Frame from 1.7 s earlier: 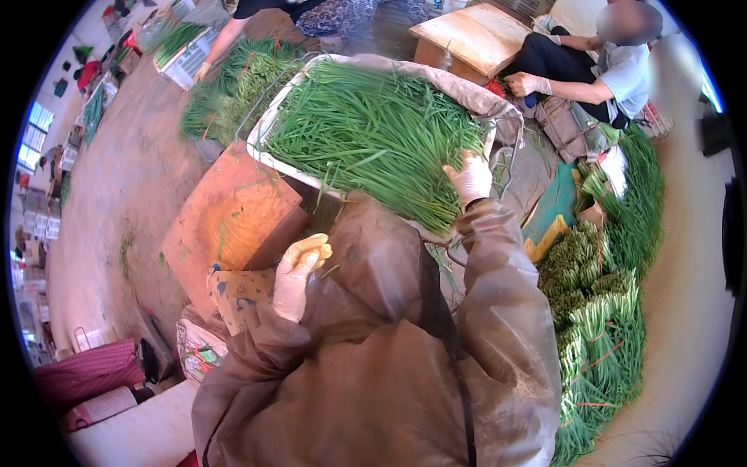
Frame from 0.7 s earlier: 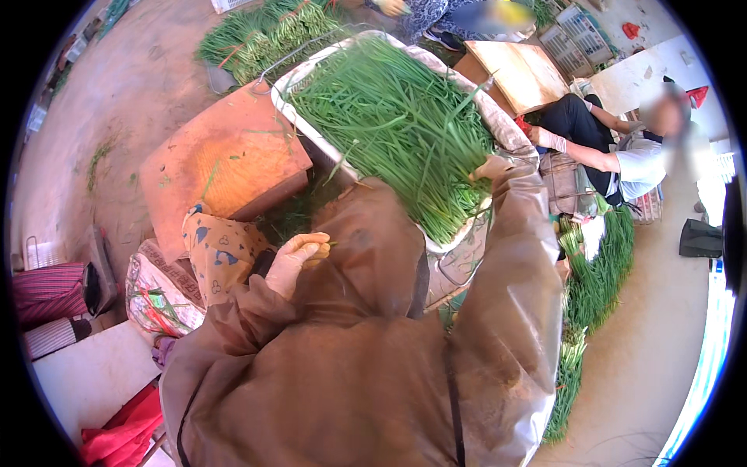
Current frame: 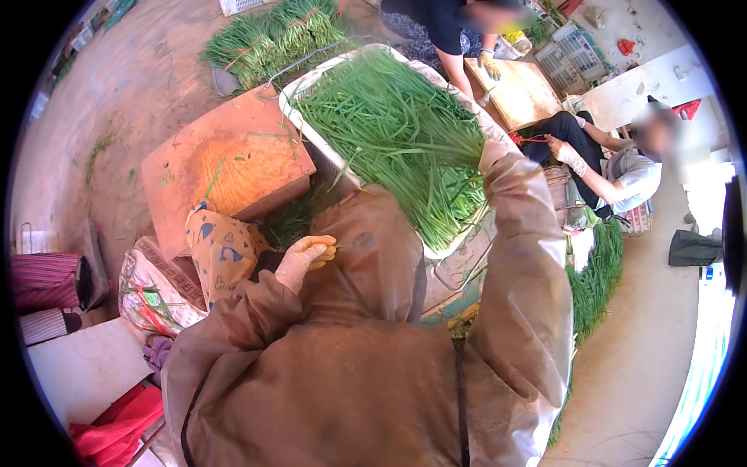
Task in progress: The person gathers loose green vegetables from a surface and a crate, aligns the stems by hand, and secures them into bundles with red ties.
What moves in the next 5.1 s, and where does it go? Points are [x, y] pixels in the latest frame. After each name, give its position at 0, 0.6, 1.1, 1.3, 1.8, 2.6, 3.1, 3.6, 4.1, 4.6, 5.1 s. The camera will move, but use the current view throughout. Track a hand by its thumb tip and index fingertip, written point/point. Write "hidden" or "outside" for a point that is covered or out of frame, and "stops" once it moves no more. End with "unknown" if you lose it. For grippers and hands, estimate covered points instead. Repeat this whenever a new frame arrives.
bunch of green garlic chives: [420, 138] [473, 120] [388, 192] [331, 218] [278, 186] [258, 181] [235, 212] [234, 258] [241, 264] [230, 273] [221, 285]
left hand: [323, 246]/[331, 242] [320, 230]/[321, 205] [377, 216]/[438, 119] [299, 249]/[348, 204] [266, 188]/[291, 175] [274, 180]/[292, 167] [236, 288]/[239, 246] [222, 334]/[220, 282] [225, 329]/[215, 285] [221, 327]/[201, 292] [192, 318]/[186, 278]
right hand: [487, 177]/[493, 147] [582, 118]/[565, 89] [487, 144]/[433, 95] [295, 139]/[255, 68] [296, 229]/[309, 180] [282, 225]/[285, 183] [269, 132]/[281, 103] [397, 99]/[383, 102] [273, 199]/[289, 191] [281, 185]/[291, 178] [249, 256]/[244, 219]

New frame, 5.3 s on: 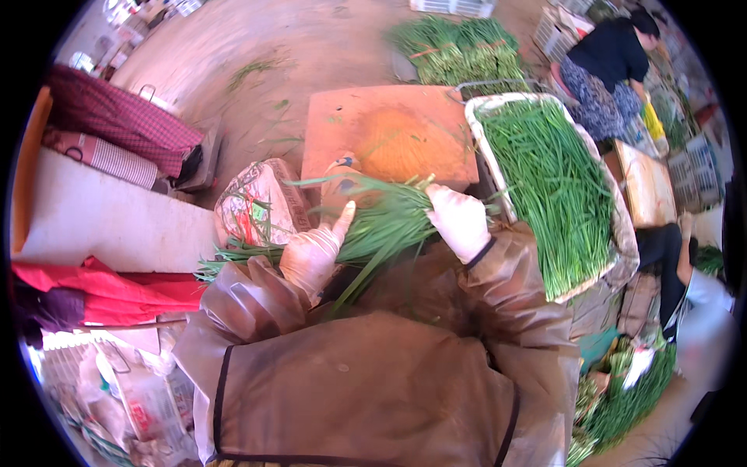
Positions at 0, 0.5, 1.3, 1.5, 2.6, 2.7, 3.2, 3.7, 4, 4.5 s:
bunch of green garlic chives: [376, 226] [333, 223] [374, 226] [368, 230] [358, 236] [361, 241] [363, 246] [346, 233] [339, 225] [436, 137]
left hand: [325, 242]/[347, 203] [316, 266]/[301, 222] [335, 260]/[336, 213] [332, 271]/[333, 225] [328, 309]/[352, 270] [334, 311]/[359, 273] [312, 303]/[352, 293] [305, 290]/[343, 289] [304, 292]/[341, 287] [422, 228]/[406, 169]
right hand: [431, 204]/[436, 198] outside [419, 206]/[438, 195] [467, 180]/[481, 188] [457, 208]/[465, 191] [415, 218]/[432, 200] [437, 198]/[442, 194] [409, 213]/[409, 216] [466, 205]/[474, 202] [409, 174]/[411, 155]

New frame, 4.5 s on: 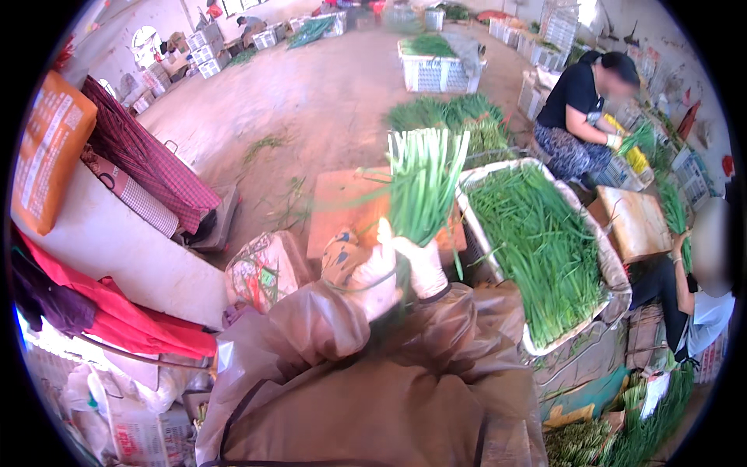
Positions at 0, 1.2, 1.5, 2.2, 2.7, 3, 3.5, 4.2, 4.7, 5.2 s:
bunch of green garlic chives: [420, 208] [412, 299] [433, 311] [427, 314] [426, 311] [427, 313] [393, 208] [416, 203] [402, 227] [394, 222]
left hand: [410, 285]/[396, 236] [389, 236]/[424, 220] [415, 237]/[443, 236] [417, 239]/[439, 229] [423, 256]/[445, 242] [418, 269]/[440, 247] [421, 206]/[417, 176] [392, 293]/[389, 234] [407, 266]/[421, 265] [393, 263]/[413, 265]
right hand: [399, 240]/[401, 225] [446, 337]/[453, 295] [415, 225]/[409, 207] [433, 280]/[443, 273] [445, 234]/[448, 233] [484, 206]/[485, 199] [473, 260]/[431, 268] [426, 237]/[399, 239] [434, 253]/[427, 270] [413, 263]/[415, 254]

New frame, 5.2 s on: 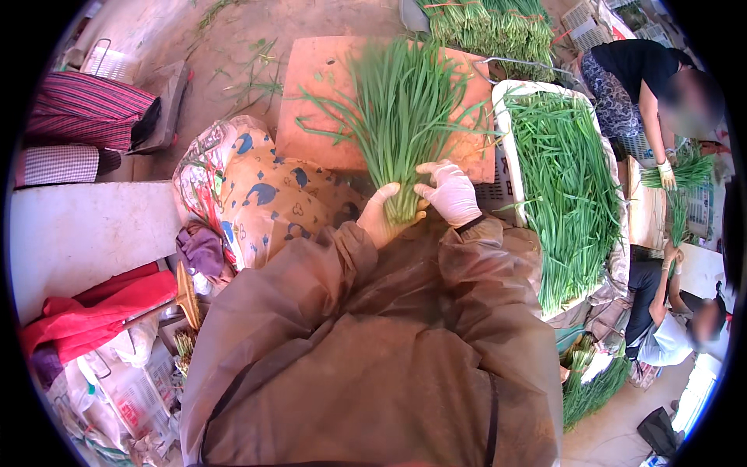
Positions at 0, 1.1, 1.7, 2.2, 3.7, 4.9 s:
left hand: [393, 184]/[417, 185] [404, 194]/[414, 193] [400, 190]/[413, 190] [398, 190]/[412, 189] [402, 191]/[412, 183] [411, 197]/[415, 192]
right hand: [420, 186]/[424, 173] [413, 181]/[416, 181] [501, 229]/[504, 225] [424, 180]/[435, 170] [494, 161]/[482, 155] [426, 172]/[427, 169]

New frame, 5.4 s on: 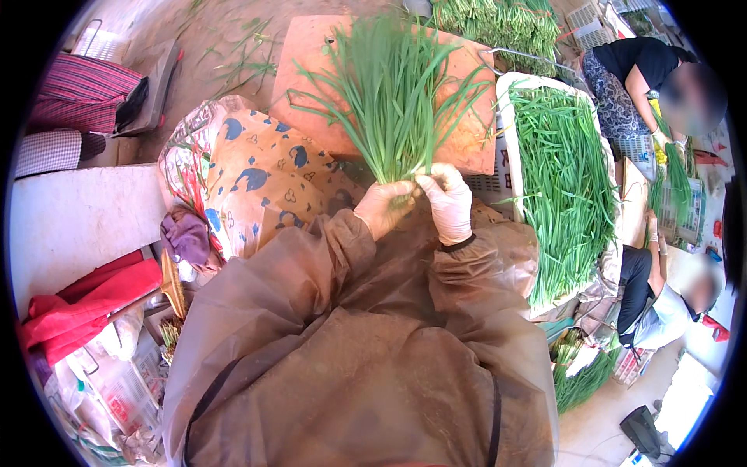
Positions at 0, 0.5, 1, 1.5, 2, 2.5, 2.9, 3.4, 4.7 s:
left hand: [408, 185]/[412, 180] [411, 186]/[417, 182] [414, 187]/[415, 177] [409, 180]/[418, 181] [409, 180]/[416, 177] [415, 188]/[415, 178] [413, 187]/[415, 179] [409, 181]/[420, 176] [399, 166]/[411, 170]
right hand: [418, 177]/[421, 172] [486, 195]/[491, 191] [415, 177]/[419, 173] [408, 208]/[413, 205] [419, 188]/[426, 177] [406, 260]/[408, 258] [427, 204]/[424, 215] [425, 137]/[428, 141] [429, 167]/[431, 167]

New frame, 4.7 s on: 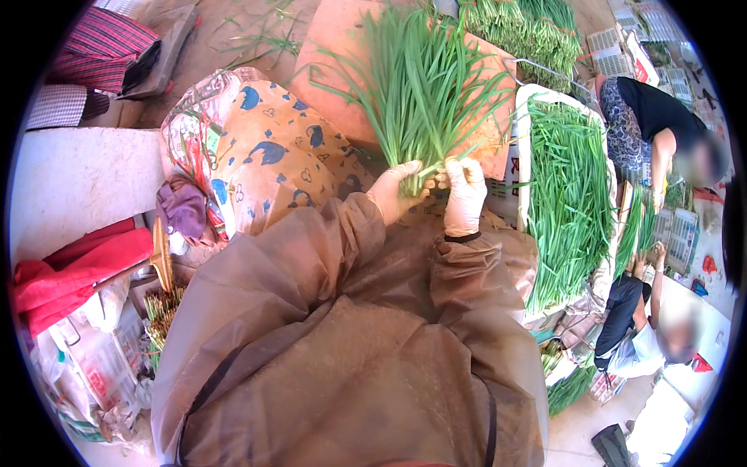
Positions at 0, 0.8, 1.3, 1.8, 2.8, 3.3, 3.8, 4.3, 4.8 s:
bunch of green garlic chives: [418, 96] [418, 94] [418, 94] [414, 99] [414, 95] [488, 207] [421, 260] [451, 305] [460, 326]
left hand: [414, 160]/[424, 166] [421, 163]/[428, 167] [416, 161]/[427, 169] [409, 162]/[423, 168] [412, 166]/[416, 168] [333, 308]/[340, 284] [435, 204]/[451, 176] [467, 233]/[490, 219] [494, 264]/[519, 228]
right hand: [446, 165]/[448, 165] [475, 180]/[482, 169] [447, 175]/[452, 173] [442, 145]/[441, 140] [457, 196]/[460, 180] [363, 297]/[322, 224] [419, 227]/[471, 174] [481, 216]/[484, 160] [587, 201]/[582, 160]

